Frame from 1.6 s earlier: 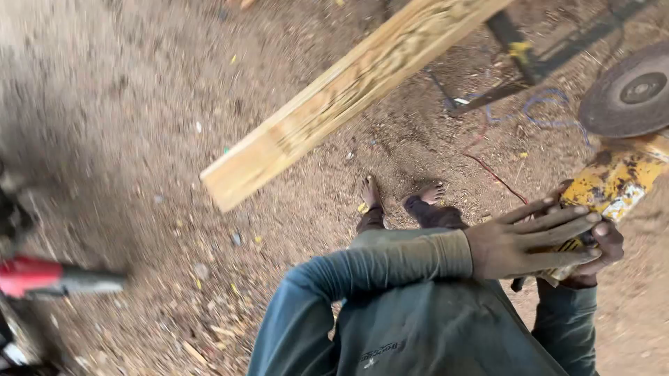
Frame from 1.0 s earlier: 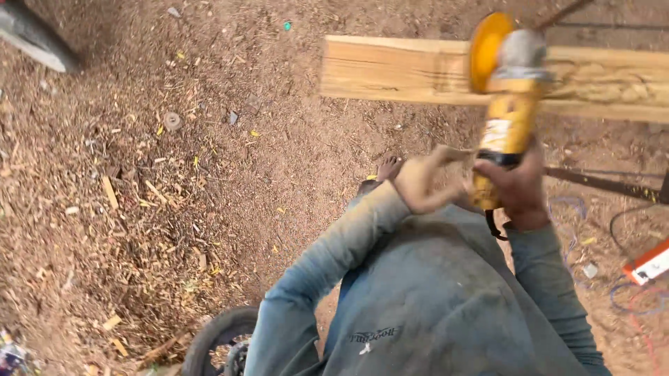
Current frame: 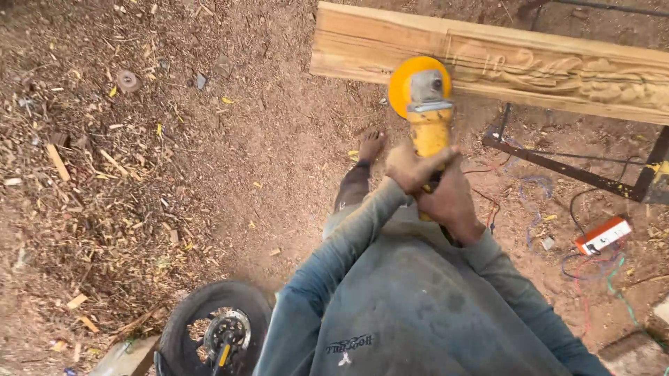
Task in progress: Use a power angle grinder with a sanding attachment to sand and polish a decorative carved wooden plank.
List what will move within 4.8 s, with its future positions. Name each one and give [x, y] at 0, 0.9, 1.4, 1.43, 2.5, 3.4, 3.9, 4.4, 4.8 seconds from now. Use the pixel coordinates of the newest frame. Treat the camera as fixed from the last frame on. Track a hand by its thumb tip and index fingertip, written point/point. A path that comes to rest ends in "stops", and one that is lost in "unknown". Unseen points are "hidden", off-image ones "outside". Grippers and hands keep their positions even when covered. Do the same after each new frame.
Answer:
yellow angle grinder: [429, 120] [494, 144] [377, 113] [381, 106] [407, 122] [381, 112] [374, 105] [449, 109] [337, 110]
left hand: [453, 153]/[438, 149] [506, 185]/[488, 167] [403, 146]/[393, 128] [406, 147]/[393, 131] [418, 164]/[400, 146] [401, 152]/[389, 143] [394, 143]/[381, 134] [460, 153]/[434, 135] [367, 141]/[361, 134]
right hand: [411, 184]/[446, 154] [465, 206]/[497, 180] [372, 180]/[398, 143] [373, 179]/[396, 147] [373, 181]/[403, 161] [360, 170]/[388, 150] [355, 168]/[380, 147] [415, 164]/[442, 150] [343, 174]/[374, 134]

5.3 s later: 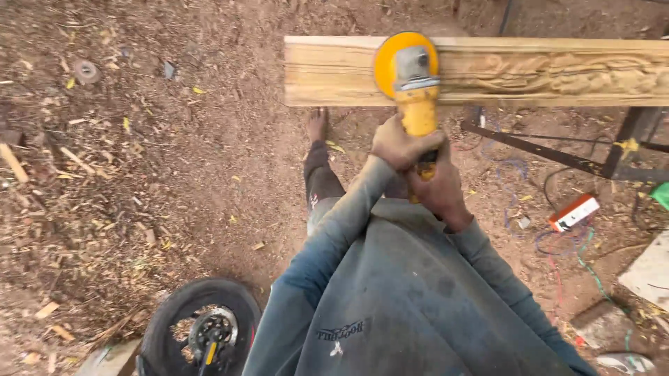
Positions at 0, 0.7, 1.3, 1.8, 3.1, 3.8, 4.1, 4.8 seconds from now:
yellow angle grinder: [417, 98] [317, 99] [428, 122] [313, 75] [380, 121] [383, 105] [372, 84] [444, 157]
left hand: [441, 137]/[421, 124] [354, 121]/[334, 116] [454, 161]/[422, 141] [348, 104]/[331, 99] [409, 154]/[393, 142] [405, 144]/[395, 129] [391, 127]/[374, 118] [467, 186]/[456, 176]
right hand: [405, 169]/[428, 142] [339, 163]/[353, 125] [416, 186]/[438, 158] [332, 145]/[353, 102] [373, 186]/[399, 151] [372, 169]/[402, 137] [359, 153]/[384, 125] [445, 214]/[468, 178]

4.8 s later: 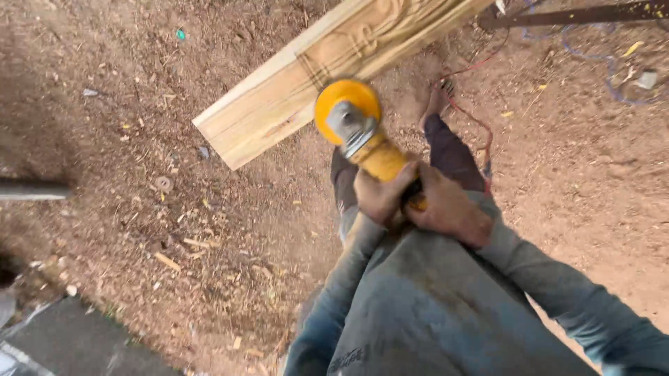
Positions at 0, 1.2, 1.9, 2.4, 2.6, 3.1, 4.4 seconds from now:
yellow angle grinder: [368, 147] [356, 149] outside outside outside outside outside
left hand: [406, 164]/[397, 154] [397, 154]/[376, 144] outside/[635, 13] outside outside outside outside
right hand: [399, 205]/[405, 154] [412, 196]/[404, 138] [638, 83]/[665, 15] outside outside outside outside

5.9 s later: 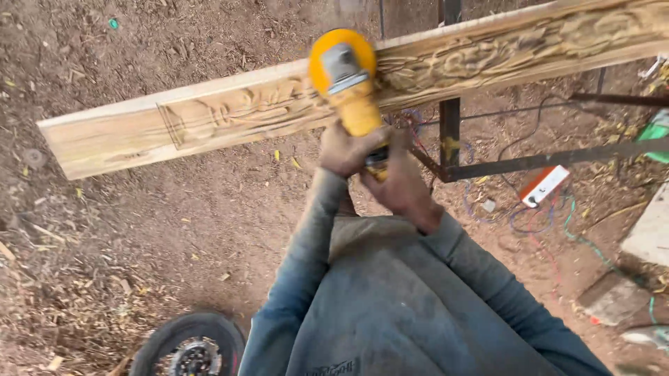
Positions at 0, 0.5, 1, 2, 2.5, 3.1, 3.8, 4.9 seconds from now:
yellow angle grinder: [352, 97] [576, 65] [323, 103] [369, 99] [589, 58] [449, 100] [462, 172] outside
left hand: [384, 133]/[374, 121] [602, 113]/[563, 106] [357, 137]/[339, 123] [398, 133]/[374, 123] [612, 105]/[584, 95] [466, 126]/[452, 116] [484, 191]/[465, 182] outside
right hand: [359, 173]/[379, 132] [541, 133]/[577, 111] [331, 173]/[348, 137] [367, 173]/[394, 133] [549, 130]/[589, 107] [450, 171]/[466, 140] [469, 236]/[493, 194] outside

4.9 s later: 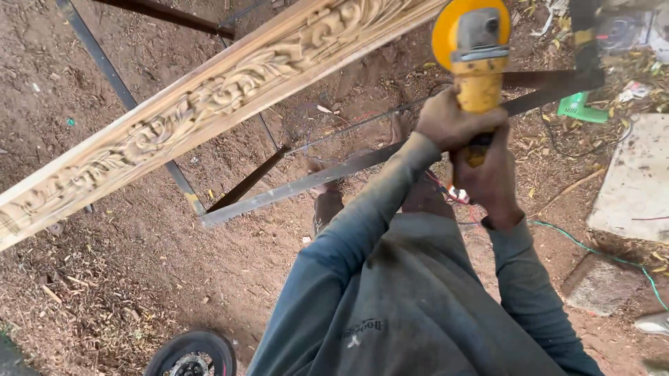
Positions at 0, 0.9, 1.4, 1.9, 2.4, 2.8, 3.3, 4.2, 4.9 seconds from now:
yellow angle grinder: [479, 71] [183, 193] [240, 169] [414, 79] [593, 5] [393, 93] [177, 145] outside [350, 36]
left hand: [504, 115]/[481, 96] [217, 203]/[219, 194] [274, 187]/[271, 181] [447, 117]/[435, 110] [619, 54]/[577, 42] [426, 128]/[408, 117] [219, 156]/[213, 151] [445, 32]/[436, 27] [384, 71]/[371, 68]
right hand: [451, 143]/[489, 118] [215, 243]/[211, 204] [265, 226]/[272, 185] [408, 156]/[439, 115] [544, 89]/[591, 60] [396, 159]/[419, 121] [212, 200]/[206, 153] [411, 85]/[440, 34] [357, 116]/[380, 79]

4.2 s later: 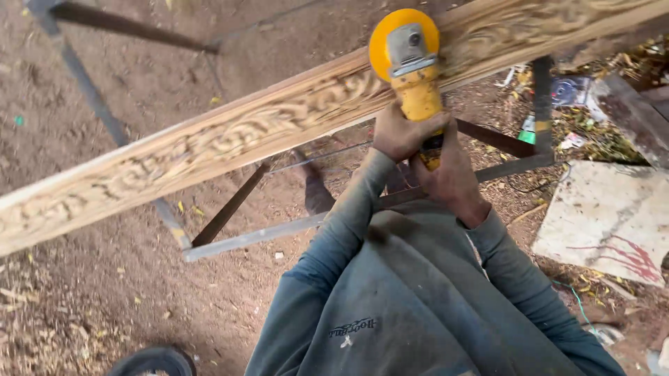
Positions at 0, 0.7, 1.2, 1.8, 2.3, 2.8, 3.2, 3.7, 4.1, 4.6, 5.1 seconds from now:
yellow angle grinder: [415, 80] [361, 105] [144, 186] [367, 99] outside [469, 49] [502, 36] outside [550, 93] [332, 169] [418, 151]
left hand: [446, 120]/[436, 108] [390, 142]/[375, 129] [181, 191]/[182, 186] [400, 124]/[393, 115] outside/[642, 32] [503, 90]/[474, 86] [516, 77]/[500, 68] outside/[642, 85] [573, 142]/[539, 120] [363, 196]/[350, 184] [445, 188]/[430, 175]
right hand: [412, 156]/[441, 118] [361, 175]/[384, 145] [193, 234]/[194, 189] [379, 169]/[412, 114] [617, 74]/[665, 46] [469, 129]/[476, 112] [504, 119]/[524, 77] [621, 126]/[667, 106] [514, 164]/[548, 137] [347, 232]/[365, 191] [412, 219]/[435, 188]

